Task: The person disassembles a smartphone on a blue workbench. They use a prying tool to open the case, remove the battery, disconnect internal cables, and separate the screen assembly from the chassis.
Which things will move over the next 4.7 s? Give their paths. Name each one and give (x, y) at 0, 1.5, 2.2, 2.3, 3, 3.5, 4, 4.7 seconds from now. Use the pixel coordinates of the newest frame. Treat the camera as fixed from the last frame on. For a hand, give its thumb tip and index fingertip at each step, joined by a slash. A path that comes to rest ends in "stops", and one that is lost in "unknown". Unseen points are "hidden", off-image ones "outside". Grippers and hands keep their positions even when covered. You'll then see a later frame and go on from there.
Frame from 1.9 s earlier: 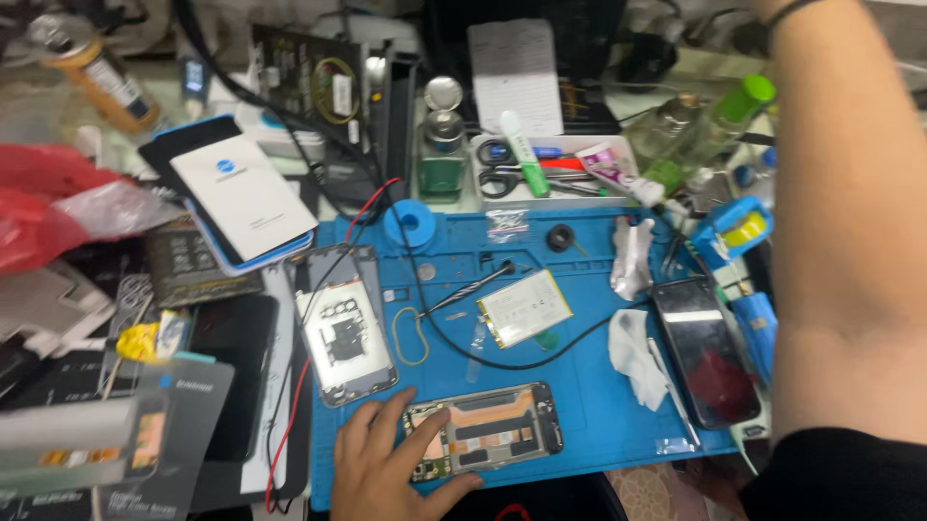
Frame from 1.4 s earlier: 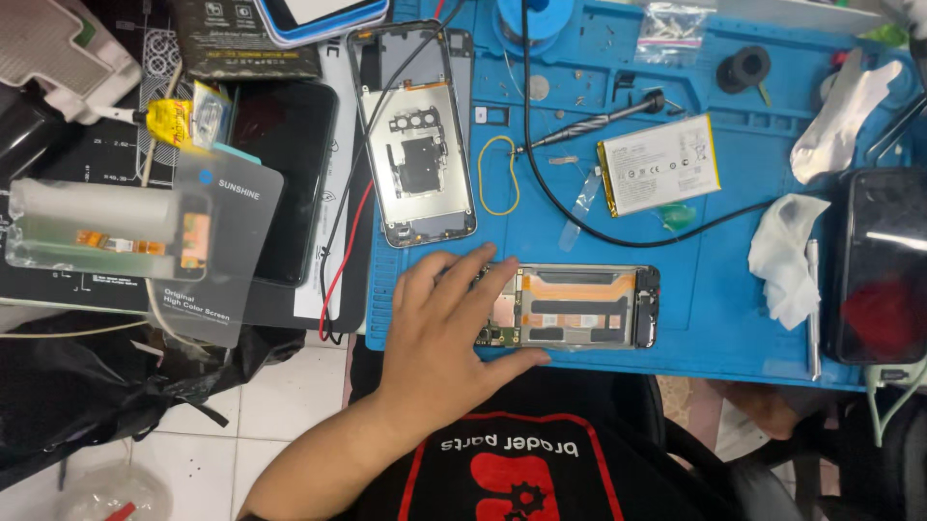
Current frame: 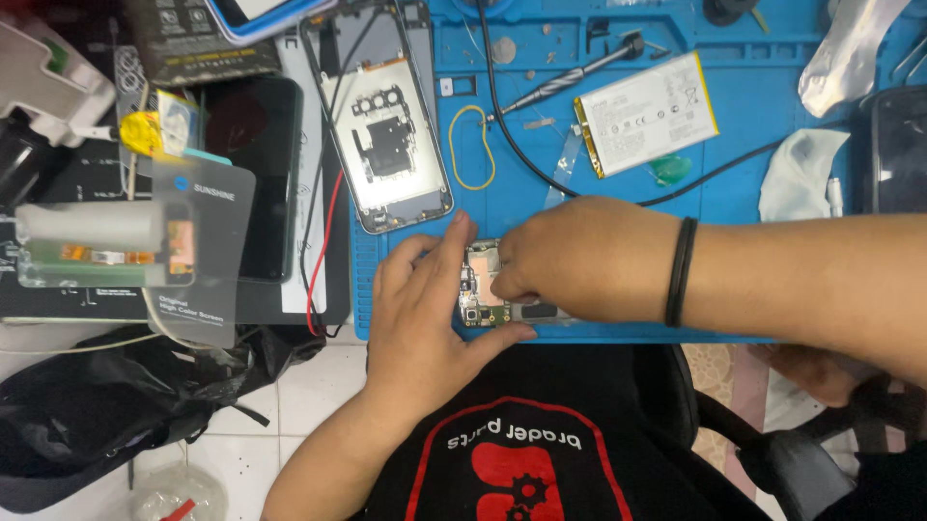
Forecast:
phone chassis (mid-frame): (539, 287) (561, 275) (562, 275) (562, 276) (565, 277) (524, 281) stops
clear plastic film strip: hidden (633, 298) (623, 306) (621, 307) (611, 316) (681, 302) (471, 409) hidden
left hand: (526, 338)/(458, 218) (526, 333)/(523, 294) (527, 333)/(536, 293) (529, 333)/(534, 294) (529, 334)/(536, 290) (524, 353)/(520, 275) (437, 423)/(435, 407) (247, 338)/(224, 352)
right hand: (561, 296)/(525, 297) (699, 317)/(697, 310) (646, 313)/(604, 290) (646, 307)/(614, 289) (647, 280)/(654, 275) (664, 314)/(684, 289) (503, 394)/(486, 379) (523, 415)/(507, 395)

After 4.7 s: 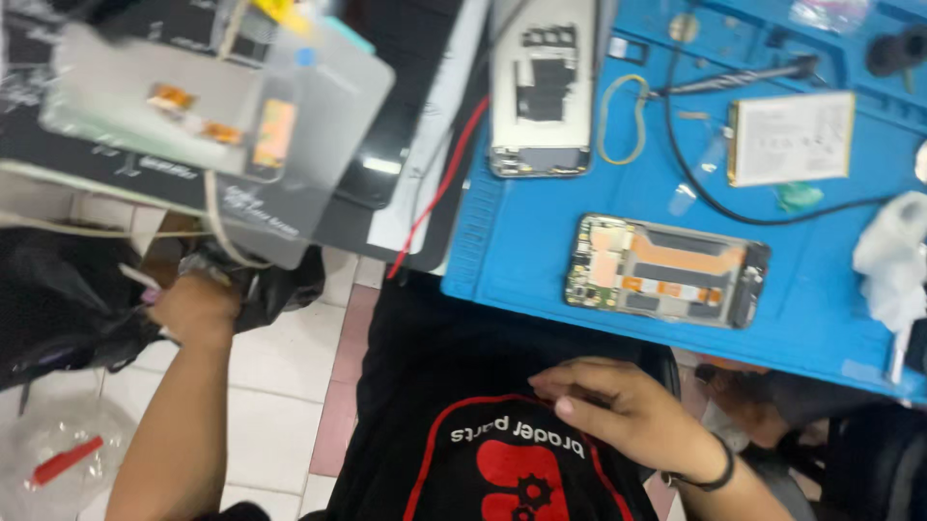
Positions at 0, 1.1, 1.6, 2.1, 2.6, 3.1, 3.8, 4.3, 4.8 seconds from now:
phone chassis (mid-frame): (665, 272) (665, 272) (665, 272) (678, 273) (679, 274) (681, 272) (653, 272) (647, 293) (611, 259)
left hand: (241, 265)/(209, 275) (465, 376)/(448, 346) (491, 383)/(476, 343) (602, 316)/(603, 185) (601, 316)/(600, 181) (605, 315)/(630, 198) (564, 350)/(565, 250) (657, 404)/(631, 304) (650, 324)/(595, 183)
right hand: (560, 406)/(538, 383) (649, 298)/(608, 284) (634, 302)/(602, 289) (725, 321)/(701, 298) (819, 343)/(821, 324) (825, 308)/(815, 306) (703, 343)/(724, 266) (721, 374)/(747, 298) (683, 384)/(693, 327)

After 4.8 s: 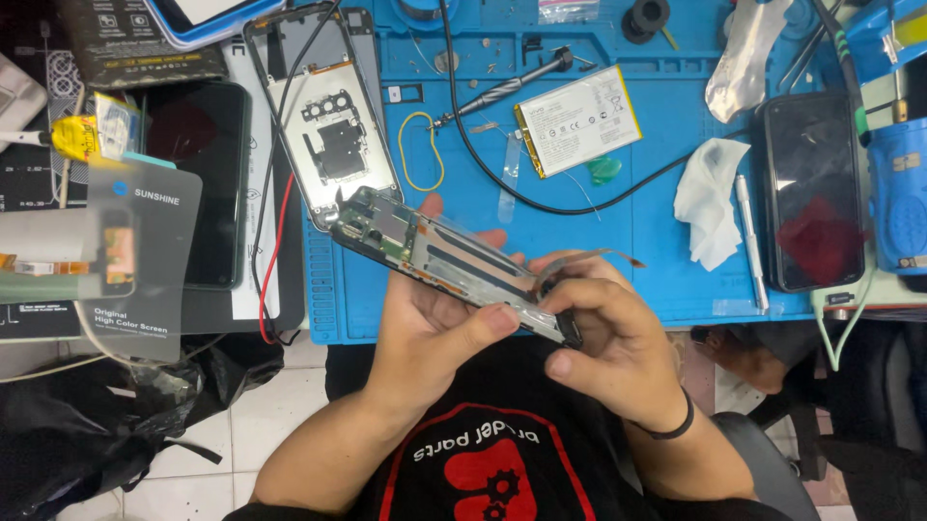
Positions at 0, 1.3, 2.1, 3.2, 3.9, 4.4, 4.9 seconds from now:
phone chassis (mid-frame): (456, 268) (495, 255) (497, 258) (589, 191) (463, 266) stops
phone screen panel with orange flex cable: hidden hidden hidden (349, 329) (270, 269) (329, 216) (26, 209)
left hand: (500, 316)/(436, 204) (522, 318)/(403, 159) (513, 327)/(419, 168) (301, 360)/(383, 329) (253, 279)/(283, 238) (344, 284)/(374, 228) (118, 345)/(109, 328)
right hand: (542, 363)/(542, 308) (559, 356)/(552, 310) (543, 376)/(547, 327) (753, 144)/(653, 175) (625, 252)/(670, 198) (377, 319)/(337, 167) (129, 251)/(105, 178)

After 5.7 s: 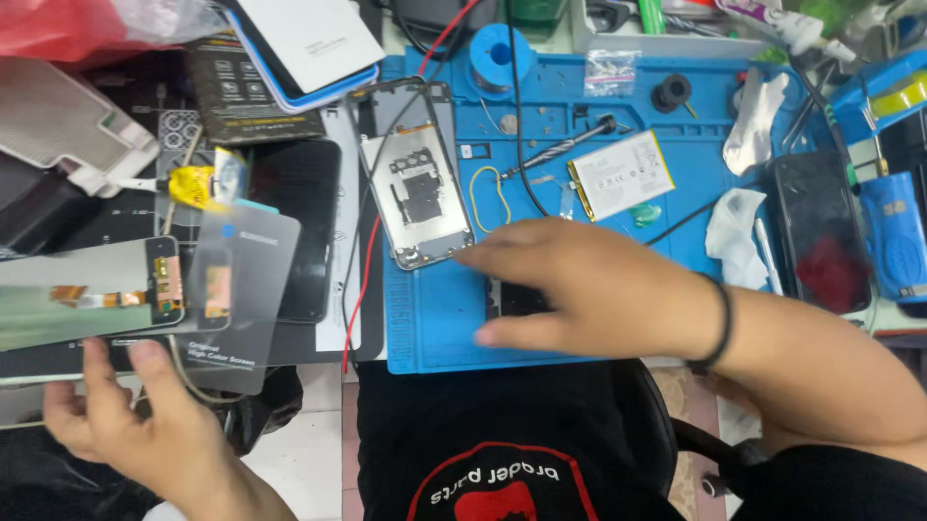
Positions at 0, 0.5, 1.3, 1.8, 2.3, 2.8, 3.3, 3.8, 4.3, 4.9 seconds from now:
phone chassis (mid-frame): (529, 297) (564, 305) (574, 299) (574, 299) (592, 282) (587, 280) (591, 283) (597, 286) (600, 292) (605, 300)
phone screen panel with orange flex cable: (80, 294) (232, 276) stops
silver craft knife: (766, 258) (766, 258) (768, 243) (668, 263) (547, 288) (587, 294) (634, 300) (653, 303) (676, 334) (675, 348)
left hand: (151, 348)/(94, 344) (468, 373)/(455, 344) (485, 349)/(462, 297) (510, 360)/(466, 230) (542, 369)/(482, 237) (538, 359)/(479, 233) (546, 357)/(465, 231) (538, 356)/(458, 233) (529, 360)/(476, 237) (519, 359)/(485, 242)
right hand: (495, 346)/(466, 263) (629, 357)/(634, 263) (766, 261)/(781, 271) (826, 261)/(817, 260) (564, 308)/(563, 288) (536, 279)/(551, 287) (529, 284)/(550, 298) (525, 289)/(551, 303) (548, 322)/(562, 320) (537, 332)/(558, 344)

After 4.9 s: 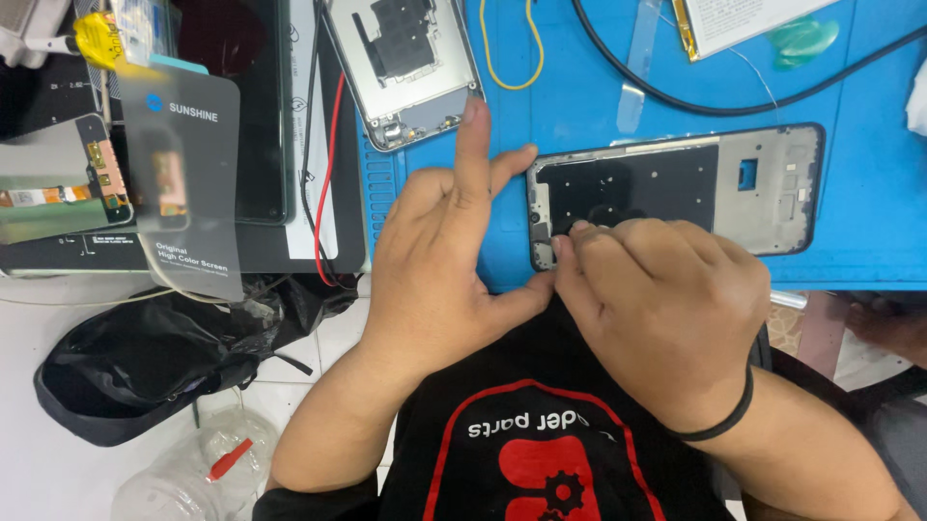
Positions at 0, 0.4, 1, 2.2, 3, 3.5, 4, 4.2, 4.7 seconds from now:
phone chassis (mid-frame): (675, 198) (675, 200) (676, 198) (673, 200) (661, 205) (605, 231) (597, 228) stops
silver craft knife: (782, 300) (790, 286) (778, 296) (806, 158) (912, 118) (640, 192) (766, 175) (765, 173) (767, 164)
left hand: (541, 275)/(468, 101) (542, 271)/(478, 111) (541, 270)/(477, 115) (552, 278)/(518, 140) (507, 332)/(443, 329) (571, 226)/(437, 103) (561, 222)/(413, 93) stops
right hand: (567, 242)/(593, 260) (559, 251)/(582, 264) (569, 247)/(595, 262) (591, 255)/(620, 246) (654, 271)/(660, 130) (608, 218)/(663, 139) (554, 148)/(576, 152) (551, 145)/(577, 151) (549, 160)/(579, 166)

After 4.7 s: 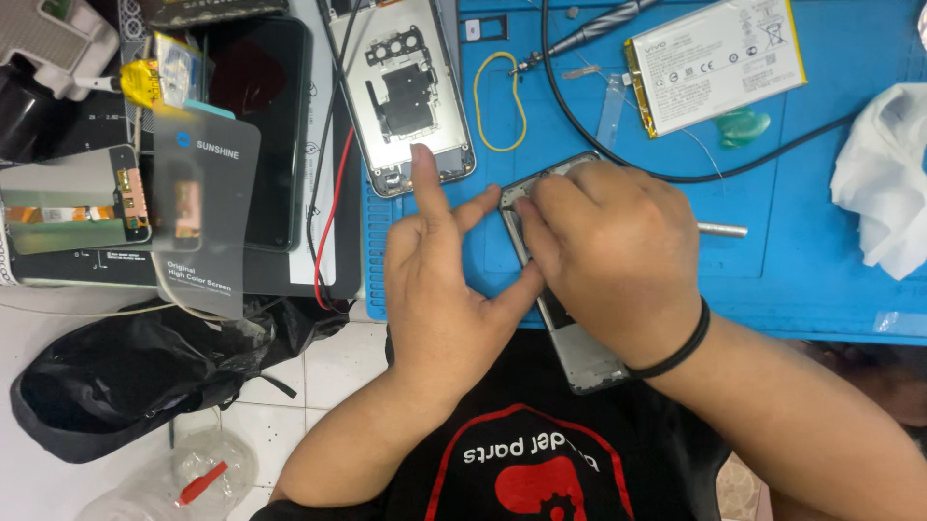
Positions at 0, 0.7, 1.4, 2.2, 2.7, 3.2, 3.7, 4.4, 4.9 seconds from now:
silver craft knife: (713, 229) (725, 276) (707, 275) (728, 313) (734, 338) (747, 379) (756, 402) (770, 433) (783, 453)
left hand: (538, 263)/(417, 151) (537, 290)/(444, 160) (533, 285)/(444, 164) (537, 344)/(525, 221) (533, 356)/(527, 233) (543, 377)/(529, 235) (550, 393)/(527, 235) (550, 388)/(528, 232) (554, 396)/(527, 233)
right hand: (528, 211)/(555, 219) (533, 236)/(561, 249) (531, 225)/(559, 242) (542, 261)/(563, 270) (537, 276)/(564, 287) (541, 299)/(564, 302) (556, 328)/(577, 330) (581, 368)/(604, 380) (584, 386)/(606, 393)

